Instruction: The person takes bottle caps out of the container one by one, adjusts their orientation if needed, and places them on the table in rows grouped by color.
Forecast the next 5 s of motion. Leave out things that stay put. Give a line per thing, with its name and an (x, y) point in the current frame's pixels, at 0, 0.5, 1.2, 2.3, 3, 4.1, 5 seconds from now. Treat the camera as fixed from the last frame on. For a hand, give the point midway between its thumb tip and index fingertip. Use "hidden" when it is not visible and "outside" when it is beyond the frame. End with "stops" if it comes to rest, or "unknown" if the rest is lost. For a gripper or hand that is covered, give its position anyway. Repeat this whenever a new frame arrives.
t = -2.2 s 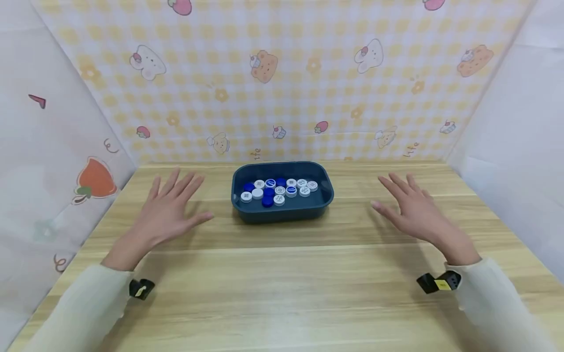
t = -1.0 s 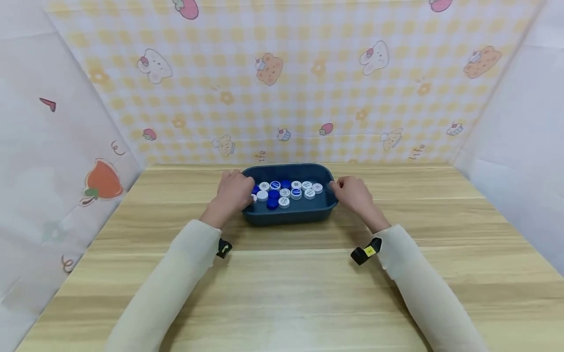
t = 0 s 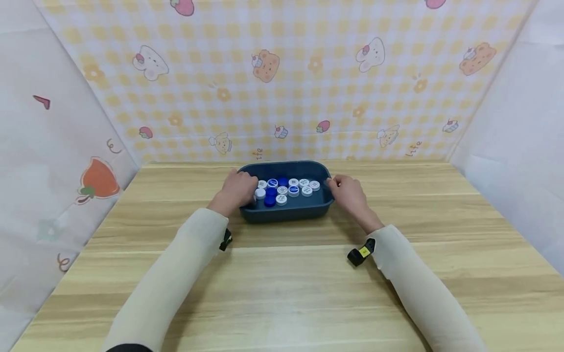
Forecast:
white bottle cap with printed code: hidden hidden (255, 193) (242, 205) (265, 240) (260, 239) (256, 237)
left hand: (249, 195) (250, 194) (253, 190) (243, 206) (265, 244) (255, 240) (256, 227)

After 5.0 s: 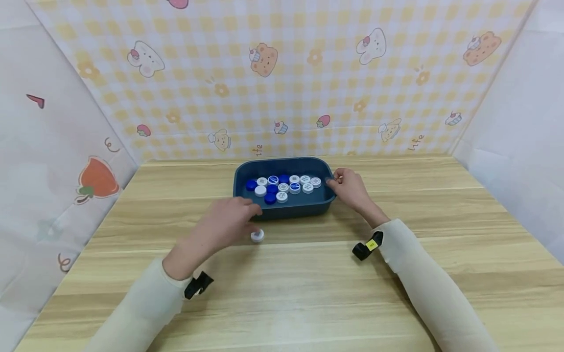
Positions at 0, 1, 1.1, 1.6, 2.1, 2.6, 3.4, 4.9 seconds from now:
blue bottle cap: (251, 184) (251, 184) (251, 184) (250, 183) (249, 182) (248, 181) (251, 218) (260, 266)
left hand: (256, 225) (249, 183) (250, 184) (251, 182) (250, 180) (246, 184) (250, 222) (258, 273)

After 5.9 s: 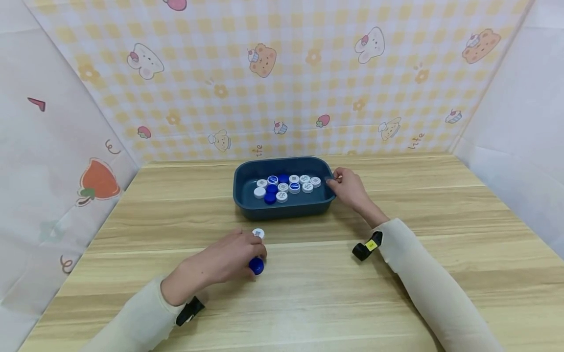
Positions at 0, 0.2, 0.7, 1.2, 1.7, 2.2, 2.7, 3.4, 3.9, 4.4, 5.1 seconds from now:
plain white bottle cap: (259, 193) (259, 193) (259, 193) (259, 193) (262, 193) (261, 192) (262, 186) (274, 213) (275, 232) stops
left hand: (256, 273) (255, 268) (249, 210) (257, 187) (259, 192) (257, 192) (261, 188) (275, 217) (275, 236) (275, 234) (271, 234)

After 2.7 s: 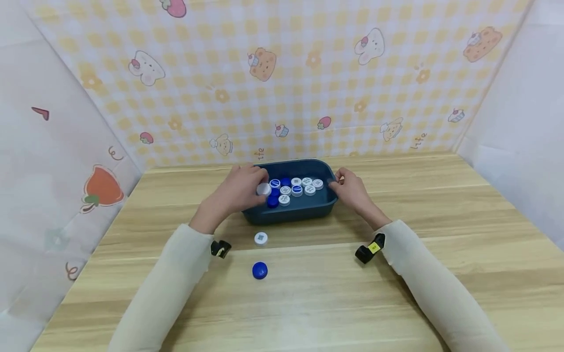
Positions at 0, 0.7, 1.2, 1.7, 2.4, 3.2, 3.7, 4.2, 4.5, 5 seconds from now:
plain white bottle cap: (264, 190) (276, 217) (277, 236) (282, 240) (280, 238) (276, 235) stops
left hand: (263, 191) (277, 220) (278, 240) (278, 238) (274, 238) (280, 219) (270, 175) (264, 183) (262, 186) (263, 188)

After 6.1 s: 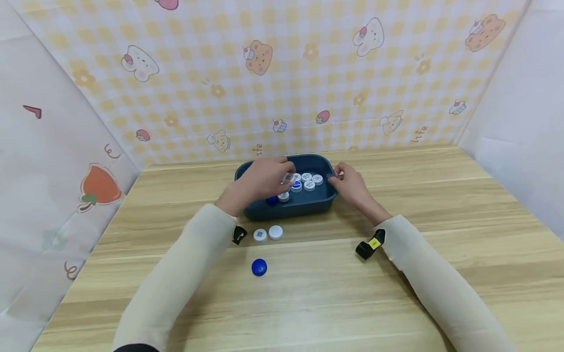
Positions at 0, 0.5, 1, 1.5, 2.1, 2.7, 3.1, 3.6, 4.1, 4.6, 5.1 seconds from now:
white bottle cap with printed code: (289, 178) (304, 206) (301, 224) (297, 234) (292, 235) (288, 233) stops
left hand: (290, 180) (305, 208) (301, 228) (295, 236) (288, 234) (260, 193) (233, 180) stops
right hand: (330, 178) (330, 178) (330, 178) (330, 178) (330, 179) (330, 179) (329, 179) (326, 178) (268, 173) (264, 181) (263, 179)

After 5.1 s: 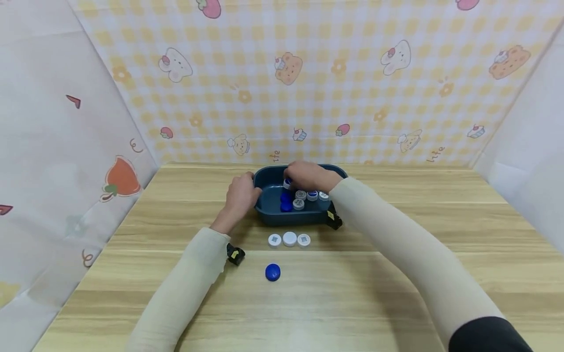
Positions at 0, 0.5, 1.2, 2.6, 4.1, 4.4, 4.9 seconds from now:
white bottle cap with blue logo: (288, 182) (301, 191) (323, 231) (318, 241) (318, 240) (318, 240) hidden
blue bottle cap: (287, 198) (287, 198) (287, 198) (287, 198) (286, 198) (283, 182) (292, 241)
right hand: (282, 185) (295, 196) (318, 236) (310, 232) (277, 193) (274, 185) (284, 245)

